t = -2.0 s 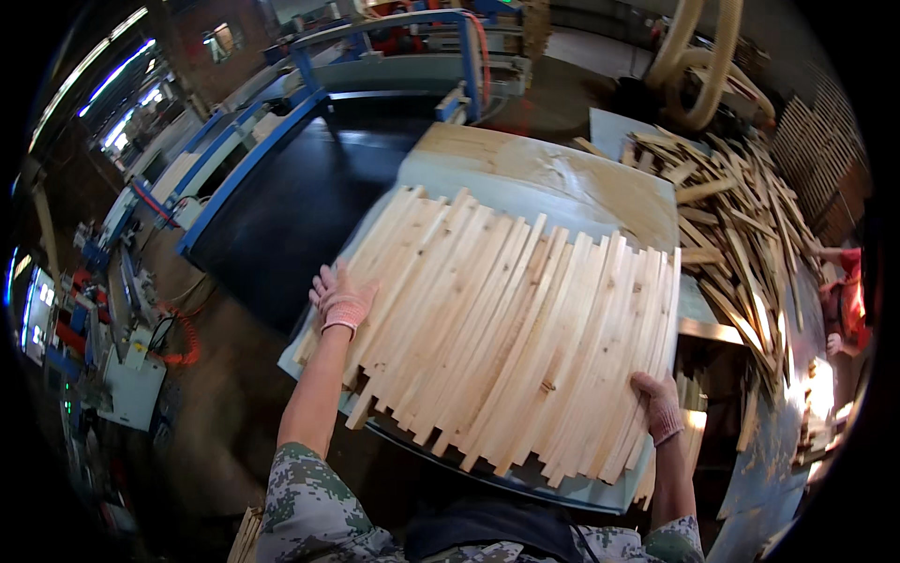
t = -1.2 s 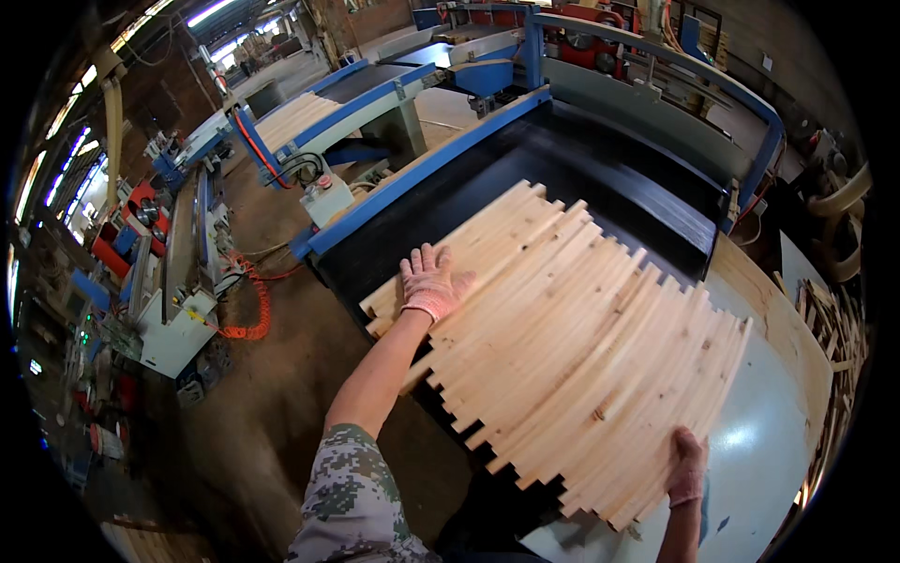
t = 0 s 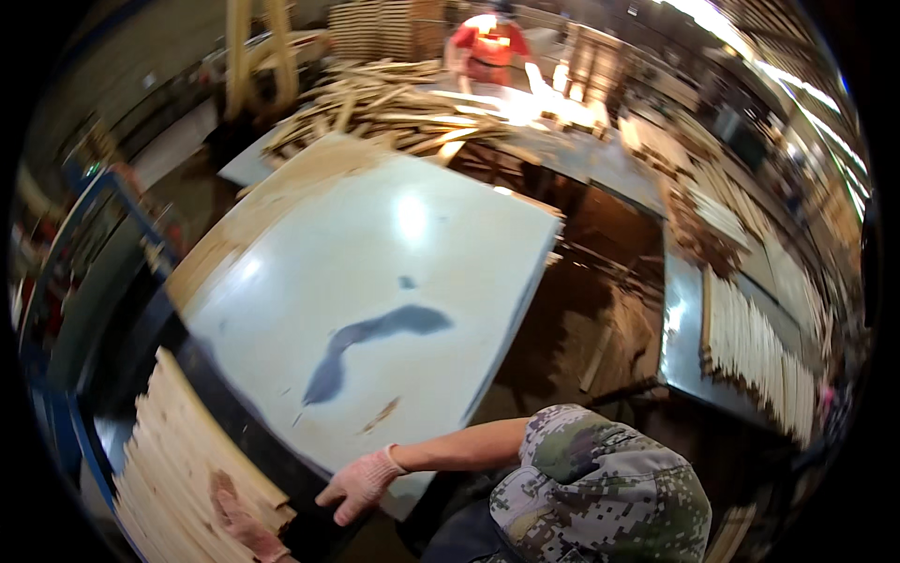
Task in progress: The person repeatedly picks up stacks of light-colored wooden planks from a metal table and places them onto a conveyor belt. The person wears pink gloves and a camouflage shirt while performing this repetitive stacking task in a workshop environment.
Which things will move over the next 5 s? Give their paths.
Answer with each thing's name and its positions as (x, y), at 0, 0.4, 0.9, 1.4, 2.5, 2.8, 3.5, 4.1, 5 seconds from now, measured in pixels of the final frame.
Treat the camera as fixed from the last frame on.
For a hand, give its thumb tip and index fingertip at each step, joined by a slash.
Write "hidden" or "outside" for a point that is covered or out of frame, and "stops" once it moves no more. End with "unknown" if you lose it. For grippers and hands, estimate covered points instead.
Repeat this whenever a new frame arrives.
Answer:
wide batch of pale wooden planks: (183, 472) (182, 510) stops
batch of pale wooden planks: (734, 335) (734, 335) (734, 335) (734, 335) (716, 339) (718, 338) (701, 338) (712, 358) (646, 314)
left hand: (227, 490)/(222, 481) (495, 380)/(493, 368) (611, 328)/(607, 327) (611, 272)/(605, 275) (681, 329)/(673, 318) (688, 329)/(680, 318) (677, 301)/(671, 291) (690, 339)/(676, 336) (647, 313)/(622, 306)
right hand: (343, 517)/(324, 501) (557, 390)/(542, 391) (625, 387)/(621, 393) (623, 382)/(621, 388) (741, 387)/(750, 395) (742, 382)/(748, 391) (741, 356)/(740, 361) (730, 393)/(723, 395) (719, 317)/(719, 323)

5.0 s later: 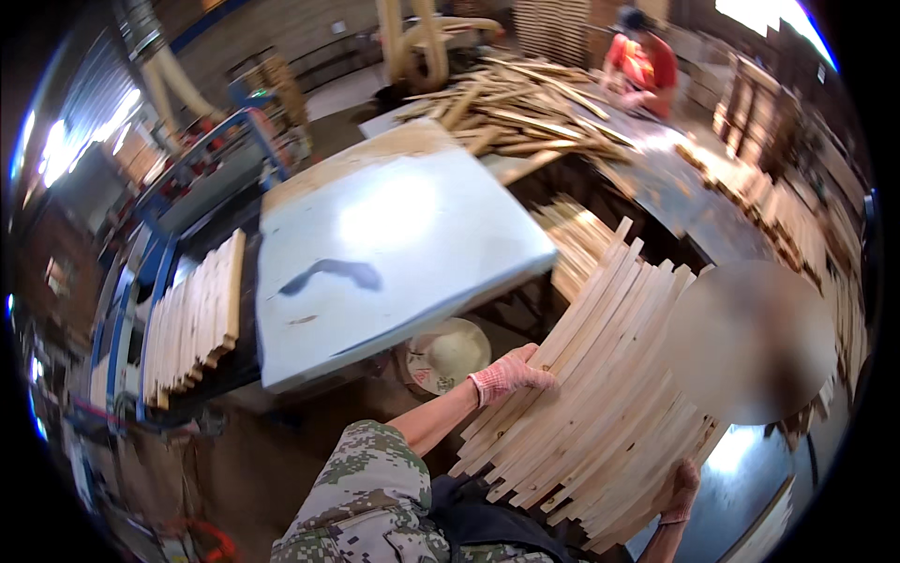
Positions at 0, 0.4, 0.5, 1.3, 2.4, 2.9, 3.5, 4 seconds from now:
batch of pale wooden planks: (605, 394) (422, 299) (390, 304) (332, 254) (333, 245) (339, 248) (359, 262) (336, 256)
small bunch of wooden strips: hidden hidden hidden hidden (272, 268) (275, 262) (242, 278) (239, 286)
left hand: (553, 382)/(550, 362) (351, 327)/(354, 318) (335, 328)/(336, 325) (305, 289)/(276, 278) (289, 348)/(272, 316) (290, 310)/(267, 289) (256, 299)/(233, 292) (211, 355)/(192, 343)
right hand: (687, 458)/(682, 465) (530, 302)/(529, 295) (497, 290)/(495, 281) (410, 221)/(416, 219) (413, 220)/(413, 207) (414, 222)/(412, 207) (418, 221)/(420, 207) (338, 226)/(333, 192)

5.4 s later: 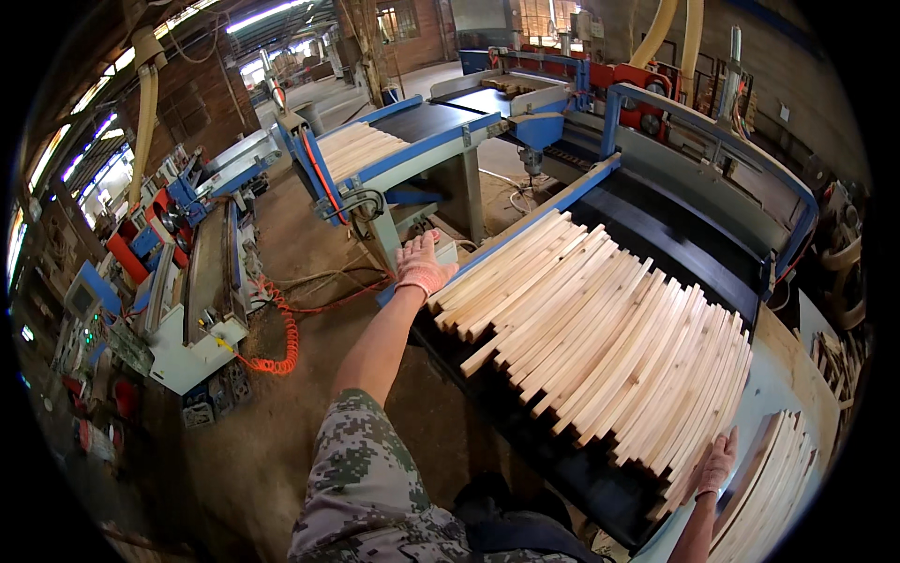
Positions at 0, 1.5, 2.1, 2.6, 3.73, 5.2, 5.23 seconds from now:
left hand: (450, 267)/(432, 232) (545, 527)/(542, 533) outside unknown
right hand: (725, 436)/(735, 426) (600, 545)/(609, 532) outside outside unknown

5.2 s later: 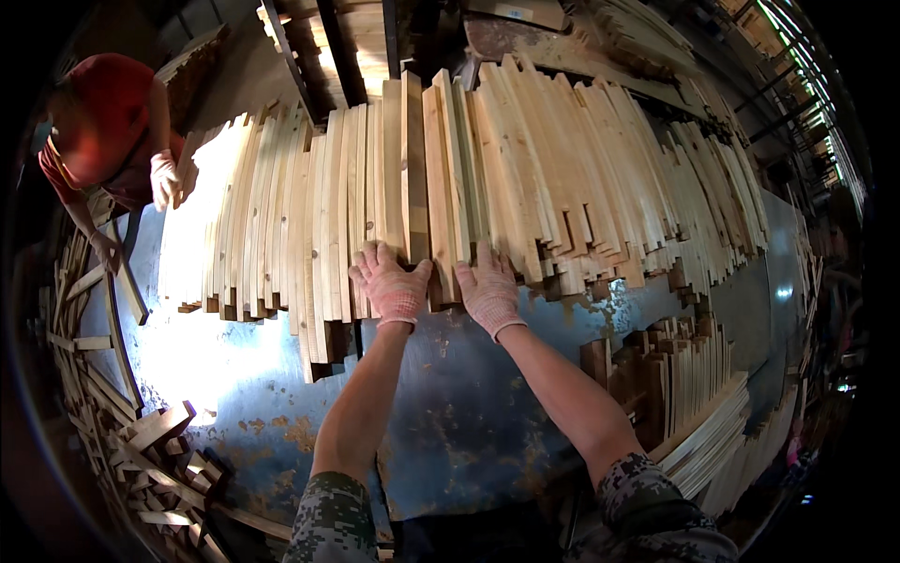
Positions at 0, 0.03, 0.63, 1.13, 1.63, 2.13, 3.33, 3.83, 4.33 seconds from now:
handful of wooden strips: (425, 190) (421, 189) (427, 183) (427, 182) (428, 265) (680, 374) (679, 388) (687, 398) (687, 398)
left hand: (424, 264)/(379, 242) (426, 266)/(383, 242) (430, 233)/(397, 209) (455, 217)/(409, 165) (431, 301)/(406, 249) (669, 410)/(690, 355) (707, 426)/(716, 388) (539, 412)/(522, 381) (333, 331)/(280, 312)
right hand: (458, 267)/(486, 238) (456, 267)/(484, 237) (452, 263)/(476, 233) (445, 306)/(457, 277) (471, 456)/(471, 431) (507, 490)/(506, 461) (542, 509)/(532, 501) (525, 480)/(516, 464) (470, 326)/(495, 294)

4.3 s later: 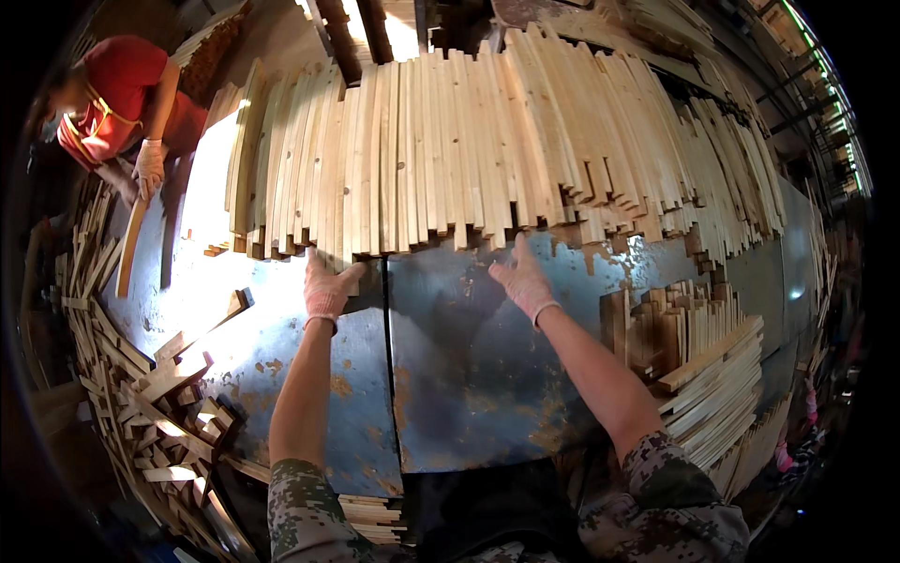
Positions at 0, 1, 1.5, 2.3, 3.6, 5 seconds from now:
batch of knotty pale wooden planks: (419, 158) (430, 216) (428, 362) (437, 361) (473, 419) outside
left hand: (359, 269)/(307, 252) (362, 342)/(330, 330) (381, 483)/(349, 474) (362, 456)/(332, 425) (399, 508)/(385, 481) outside
right hand: (494, 268)/(519, 241) (496, 316)/(513, 311) (500, 477)/(518, 457) (548, 344)/(574, 317) (558, 423)/(549, 394) outside

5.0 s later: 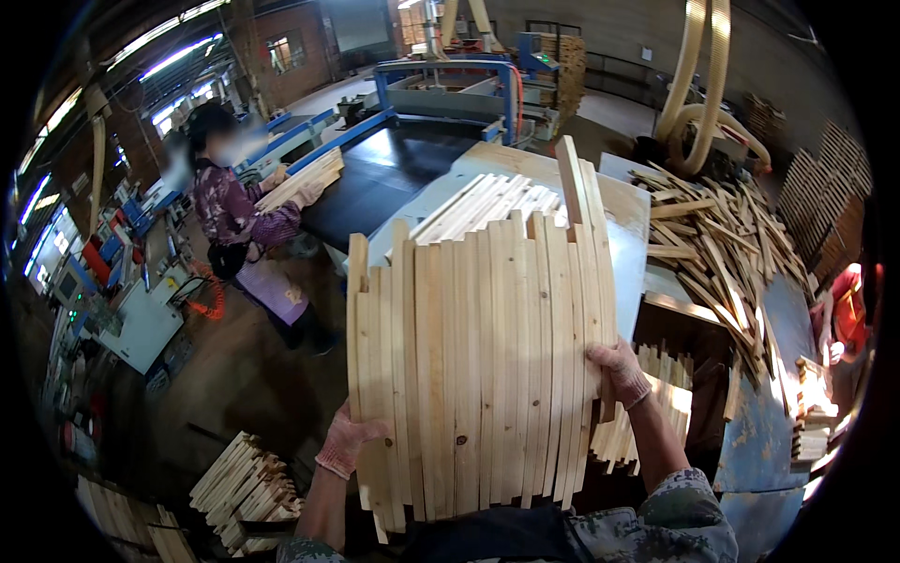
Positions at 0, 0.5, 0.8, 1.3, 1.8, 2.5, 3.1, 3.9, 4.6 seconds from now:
batch of knotty pale wooden planks: (475, 366) (374, 294) (364, 244) (358, 205) (362, 196) (369, 199) (360, 191) stops
left hand: (386, 425)/(379, 393) (305, 360)/(303, 342) (296, 294)/(298, 283) (307, 230)/(316, 225) (321, 200)/(330, 201) (339, 187)/(336, 191) (315, 209)/(317, 194) (308, 224)/(323, 205) (310, 210)/(318, 196)
right hand: (593, 350)/(585, 328) (470, 262)/(473, 248) (441, 216)/(452, 211) (420, 183)/(429, 188) (415, 184)/(421, 190) (411, 186)/(416, 192) (391, 205)/(404, 220) (383, 176)/(403, 176) (379, 156)/(392, 152)

